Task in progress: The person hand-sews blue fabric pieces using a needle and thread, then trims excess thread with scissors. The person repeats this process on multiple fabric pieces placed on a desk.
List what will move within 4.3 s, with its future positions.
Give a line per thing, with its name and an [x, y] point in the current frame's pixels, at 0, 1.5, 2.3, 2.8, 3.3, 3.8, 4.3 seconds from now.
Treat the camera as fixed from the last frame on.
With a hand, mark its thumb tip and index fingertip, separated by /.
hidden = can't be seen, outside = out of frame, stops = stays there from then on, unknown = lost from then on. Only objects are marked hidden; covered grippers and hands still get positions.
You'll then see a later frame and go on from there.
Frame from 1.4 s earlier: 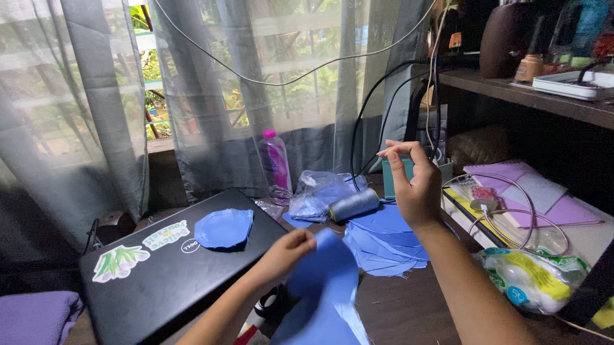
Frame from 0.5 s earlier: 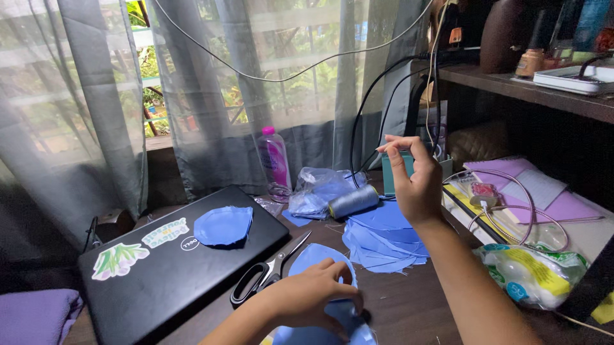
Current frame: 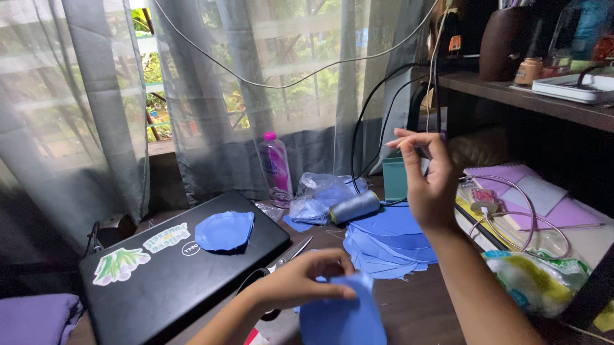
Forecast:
blue dome-shaped fabric piece: [341, 311] [321, 285] stops
sewing needle with thread: hidden [313, 208] [318, 233] [315, 229] [320, 235] [313, 226] [312, 229]
left hand: [349, 298]/[346, 286] [299, 215]/[311, 210] [314, 235]/[319, 235] [301, 235]/[300, 231] [317, 244]/[317, 237] [308, 230]/[310, 230] [307, 231]/[309, 229]
right hand: [404, 143]/[403, 146] [325, 210]/[314, 210] [323, 235]/[324, 236] [328, 229]/[331, 231] [321, 237]/[324, 238] [318, 228]/[317, 229] [315, 232]/[311, 237]

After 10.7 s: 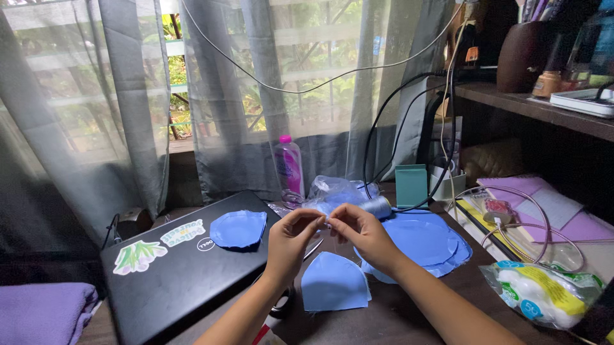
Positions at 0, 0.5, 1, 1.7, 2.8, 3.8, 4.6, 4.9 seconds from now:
left hand: [322, 222]/[323, 217] [319, 221]/[320, 215] [322, 223]/[326, 218] [323, 225]/[325, 223] [322, 224]/[327, 222] [325, 224]/[335, 229] [309, 216]/[317, 219] [313, 218]/[320, 221]
right hand: [332, 224]/[329, 226] [332, 227]/[325, 226] [332, 225]/[326, 223] [333, 225]/[332, 222] [336, 226]/[330, 217] [341, 221]/[339, 218] [345, 219]/[336, 216] [341, 217]/[331, 216]

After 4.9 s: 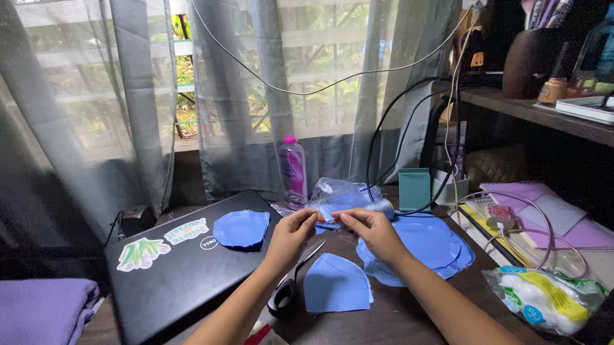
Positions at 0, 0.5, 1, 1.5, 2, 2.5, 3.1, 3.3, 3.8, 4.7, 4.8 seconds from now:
sewing needle with thread: [322, 215] [321, 220] [328, 225] [330, 220] [329, 229] [321, 215] [312, 219] [304, 217] [287, 216] [219, 191] [212, 191]
left hand: [316, 218]/[323, 222] [317, 219]/[322, 222] [324, 225]/[330, 230] [322, 221]/[329, 225] [329, 230]/[332, 231] [315, 216]/[322, 221] [307, 219]/[311, 221] [299, 218]/[302, 220] [284, 218]/[278, 219] [227, 188]/[228, 193] [221, 189]/[223, 193]
right hand: [344, 218]/[334, 216] [335, 235]/[331, 233] [338, 234]/[333, 228] [364, 200]/[359, 211] [337, 238]/[331, 231] [395, 182]/[392, 189] [441, 177]/[436, 180] [445, 180]/[438, 182] [449, 171]/[441, 176] [345, 241]/[349, 249] [340, 247]/[345, 255]

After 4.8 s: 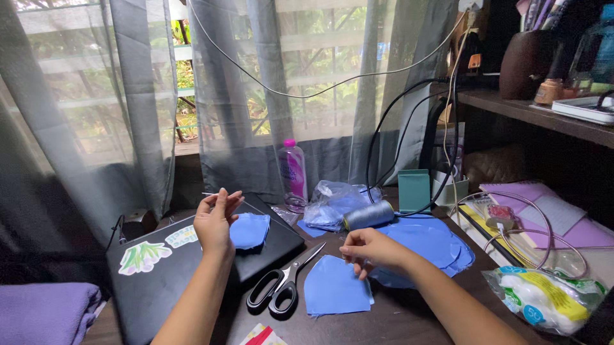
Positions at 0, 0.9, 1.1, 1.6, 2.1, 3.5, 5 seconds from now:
blue dome-shaped fabric piece: [337, 287] [337, 287] [337, 287] [339, 278] [351, 222] [344, 224] [344, 226]
sewing needle with thread: [213, 194] [225, 188] [224, 187] [224, 186] [223, 192] hidden hidden
left hand: [222, 191]/[224, 195] [225, 193]/[232, 193] [225, 192]/[233, 193] [227, 192]/[234, 190] [224, 193]/[229, 190] [314, 224]/[316, 228] [311, 222]/[313, 229]
right hand: [342, 249]/[347, 256] [365, 243]/[369, 241] [369, 240]/[365, 218] [342, 263]/[346, 252] [363, 214]/[361, 204] stops

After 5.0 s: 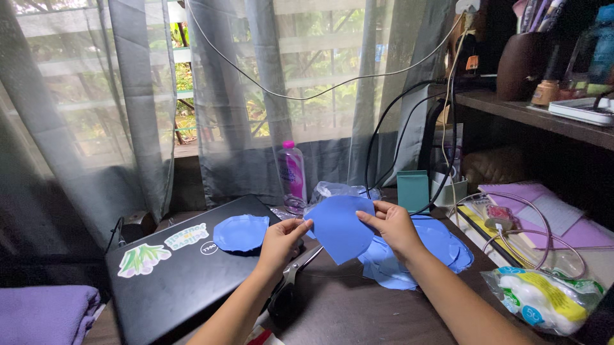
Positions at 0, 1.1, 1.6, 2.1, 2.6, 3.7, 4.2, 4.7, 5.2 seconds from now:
blue dome-shaped fabric piece: [342, 227] [347, 243] [350, 254] [351, 254] [348, 257] [344, 262] stops
left hand: [309, 223]/[311, 230] [317, 230]/[316, 234] [330, 240]/[328, 245] [312, 221]/[323, 233] [323, 230]/[325, 238] [316, 233]/[323, 241] [321, 231]/[322, 234] [318, 231]/[320, 232] [323, 240]/[324, 218]
right hand: [359, 214]/[356, 207] [352, 226]/[349, 212] [343, 235]/[342, 235] [345, 233]/[343, 233] [342, 234]/[341, 234] [337, 242]/[338, 241] [336, 241]/[336, 241] [339, 239]/[336, 233] [339, 238]/[338, 235]

